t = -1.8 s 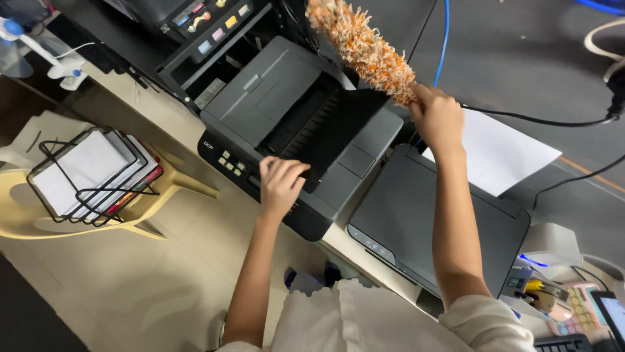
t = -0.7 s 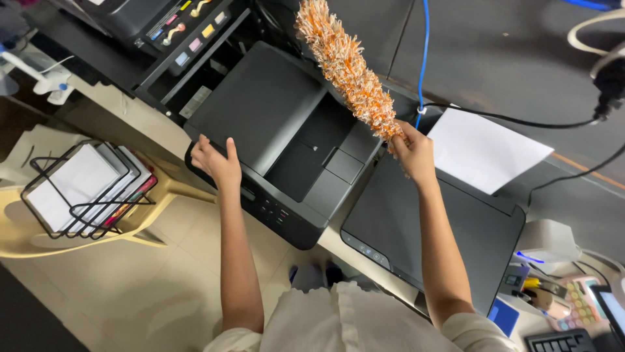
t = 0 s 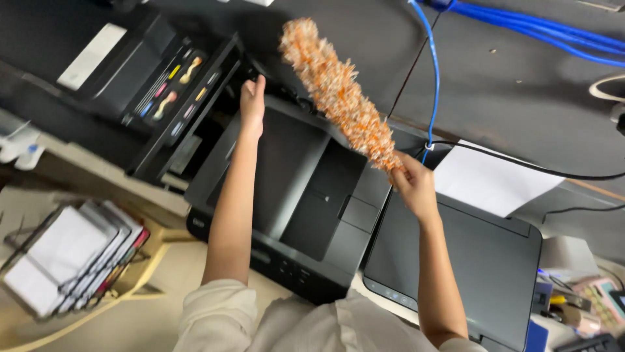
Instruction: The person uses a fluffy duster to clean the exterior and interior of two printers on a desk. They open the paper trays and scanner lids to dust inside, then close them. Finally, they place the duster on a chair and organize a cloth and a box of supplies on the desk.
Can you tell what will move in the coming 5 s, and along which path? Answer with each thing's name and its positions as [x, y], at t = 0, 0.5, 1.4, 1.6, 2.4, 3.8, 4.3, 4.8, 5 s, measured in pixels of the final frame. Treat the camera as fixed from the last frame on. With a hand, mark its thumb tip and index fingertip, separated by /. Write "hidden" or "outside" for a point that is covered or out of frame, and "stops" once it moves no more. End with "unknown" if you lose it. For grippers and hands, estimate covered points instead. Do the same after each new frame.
orange and white fluffy duster: [342, 98] [352, 102] [346, 86] [352, 89] [363, 93] [308, 89] [288, 138] [303, 109] [308, 87]
bundle of black power cords: [298, 100] [298, 100] [301, 93] [304, 93] [297, 95] [272, 109] [295, 90] [277, 139] [266, 113]
left hand: [261, 77]/[258, 91] [262, 45]/[271, 58] [268, 60]/[286, 56] [281, 63]/[289, 58] [277, 73]/[283, 71] [235, 80]/[263, 66] [263, 85]/[284, 63] [273, 113]/[261, 95] [271, 110]/[269, 95]
right hand: [395, 169]/[390, 154] [397, 183]/[396, 166] [396, 171]/[392, 157] [402, 176]/[398, 161] [404, 176]/[403, 160] [351, 163]/[347, 148] [364, 190]/[356, 177] [384, 169]/[375, 156] [372, 132]/[363, 115]

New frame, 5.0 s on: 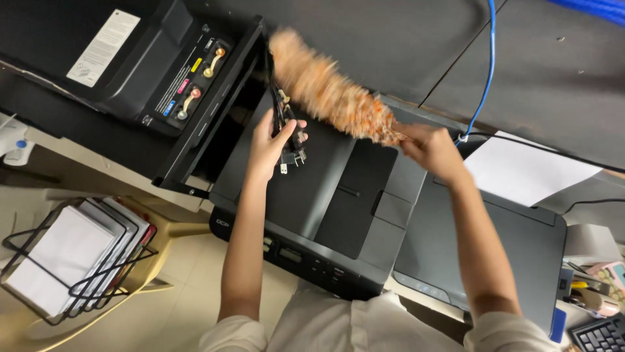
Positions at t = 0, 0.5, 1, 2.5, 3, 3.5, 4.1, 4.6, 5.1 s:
orange and white fluffy duster: [334, 96] [331, 105] [347, 96] [350, 106] [303, 178] [321, 266] [392, 192] [375, 233] [318, 242]
bundle of black power cords: [284, 122] [286, 116] [277, 95] [295, 47] stops
left hand: [294, 122]/[290, 104] [289, 114]/[287, 105] [269, 78]/[281, 69] [247, 78]/[237, 58] [255, 185]/[255, 166] [257, 236]/[261, 225] [269, 272]/[278, 266] [256, 281]/[253, 268] [245, 281]/[245, 270]
right hand: [404, 143]/[395, 126] [417, 138]/[405, 130] [416, 140]/[411, 123] [401, 172]/[398, 161] [383, 208]/[377, 198] [398, 266]/[385, 255] [450, 257]/[439, 253] [413, 308]/[407, 293] [371, 308]/[366, 291]

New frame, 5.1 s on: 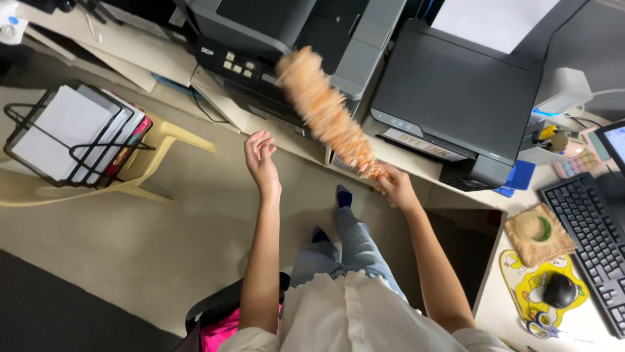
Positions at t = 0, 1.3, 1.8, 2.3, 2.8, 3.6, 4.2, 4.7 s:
orange and white fluffy duster: [329, 117] [264, 101] [267, 87] [261, 47] [293, 152] [359, 81] [263, 47] [283, 34]
gray scanner lid: [298, 27] [298, 27] [298, 27] [298, 27] [304, 8] outside outside outside
left hand: [263, 141]/[262, 133] [233, 31]/[235, 21] [216, 19]/[219, 14] [218, 20]/[220, 10] [281, 77]/[288, 54] outside outside outside
right hand: [381, 176]/[376, 162] [317, 148]/[311, 140] [335, 125]/[329, 111] [317, 96]/[313, 84] [328, 200]/[326, 190] [339, 150]/[344, 138] [287, 90]/[291, 81] [293, 95]/[292, 86]

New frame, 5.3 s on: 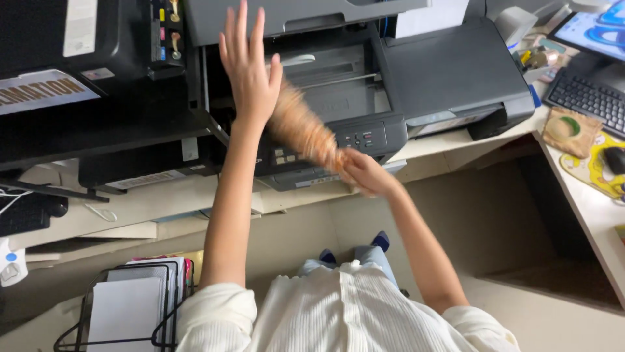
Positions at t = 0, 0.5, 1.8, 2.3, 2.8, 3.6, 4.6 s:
orange and white fluffy duster: [303, 127] [359, 166] [335, 167] [336, 183] [345, 171] [343, 130] [371, 140]
gray scanner lid: [303, 12] [301, 39] [290, 57] [295, 67] [299, 67] [301, 37] [324, 45]
left hand: [275, 54]/[259, 13] [293, 88]/[272, 52] [251, 90]/[240, 99] [260, 98]/[248, 101] [266, 89]/[253, 93] [268, 72]/[262, 74] [284, 82]/[298, 93]
right hand: [348, 161]/[340, 154] [414, 210]/[403, 198] [381, 219]/[370, 215] [385, 228]/[374, 223] [390, 218]/[380, 209] [379, 166]/[370, 161] [398, 204]/[392, 192]

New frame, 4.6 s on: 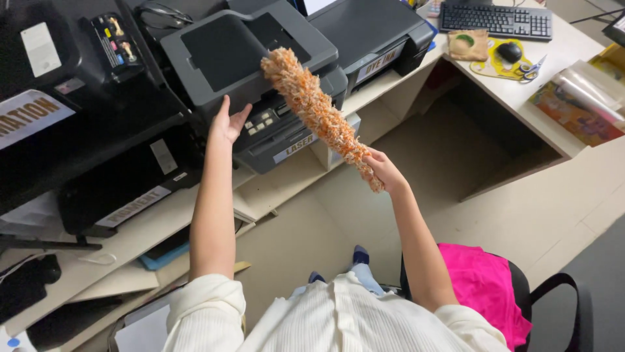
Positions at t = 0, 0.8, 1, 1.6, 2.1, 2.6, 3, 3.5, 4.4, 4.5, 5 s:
orange and white fluffy duster: [317, 110] [286, 169] [309, 165] [315, 174] [281, 195] [240, 211] [219, 178] [209, 193] [140, 253] [169, 256] [188, 224]
gray scanner lid: [249, 51] [251, 82] stops
left hand: [225, 95]/[241, 103] [238, 147]/[248, 148] [240, 169]/[250, 169] [254, 181]/[261, 180] [240, 194]/[247, 193] [214, 217]/[220, 214] [192, 226]/[199, 219] [186, 235]/[191, 230] [146, 282]/[148, 277] [145, 283]/[149, 278] [144, 261]/[154, 256]
right hand: [360, 155]/[352, 148] [325, 216]/[317, 209] [339, 221]/[333, 216] [326, 221]/[320, 218] [313, 237]/[308, 235] [289, 239]/[283, 239] [233, 198]/[235, 197] [228, 213]/[230, 214] [202, 243]/[196, 242] [219, 235]/[216, 235] [239, 235]/[233, 232]

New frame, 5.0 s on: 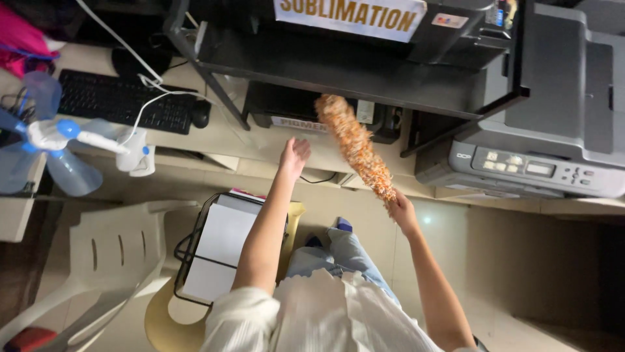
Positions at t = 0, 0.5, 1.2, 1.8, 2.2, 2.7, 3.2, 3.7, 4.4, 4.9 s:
orange and white fluffy duster: [356, 149] [358, 174] [349, 123] [354, 154] [375, 177] [376, 176] [329, 124] outside outside outside
printer front panel labeled PIGMENT: [303, 124] [308, 124] [305, 105] [307, 112] [300, 125] [300, 126] [303, 130] [320, 141] stops
left hand: [293, 138]/[301, 139] [294, 129]/[299, 130] [286, 110]/[290, 104] [298, 106]/[304, 105] [289, 122]/[295, 125] [296, 137]/[298, 136] [326, 152]/[327, 139] [400, 66]/[412, 51] outside outside
right hand: [389, 198]/[384, 190] [392, 219]/[388, 211] [403, 160]/[399, 149] [391, 180]/[391, 170] [411, 214]/[414, 204] [409, 228]/[410, 217] [397, 205]/[392, 189] [568, 69]/[574, 37] outside outside

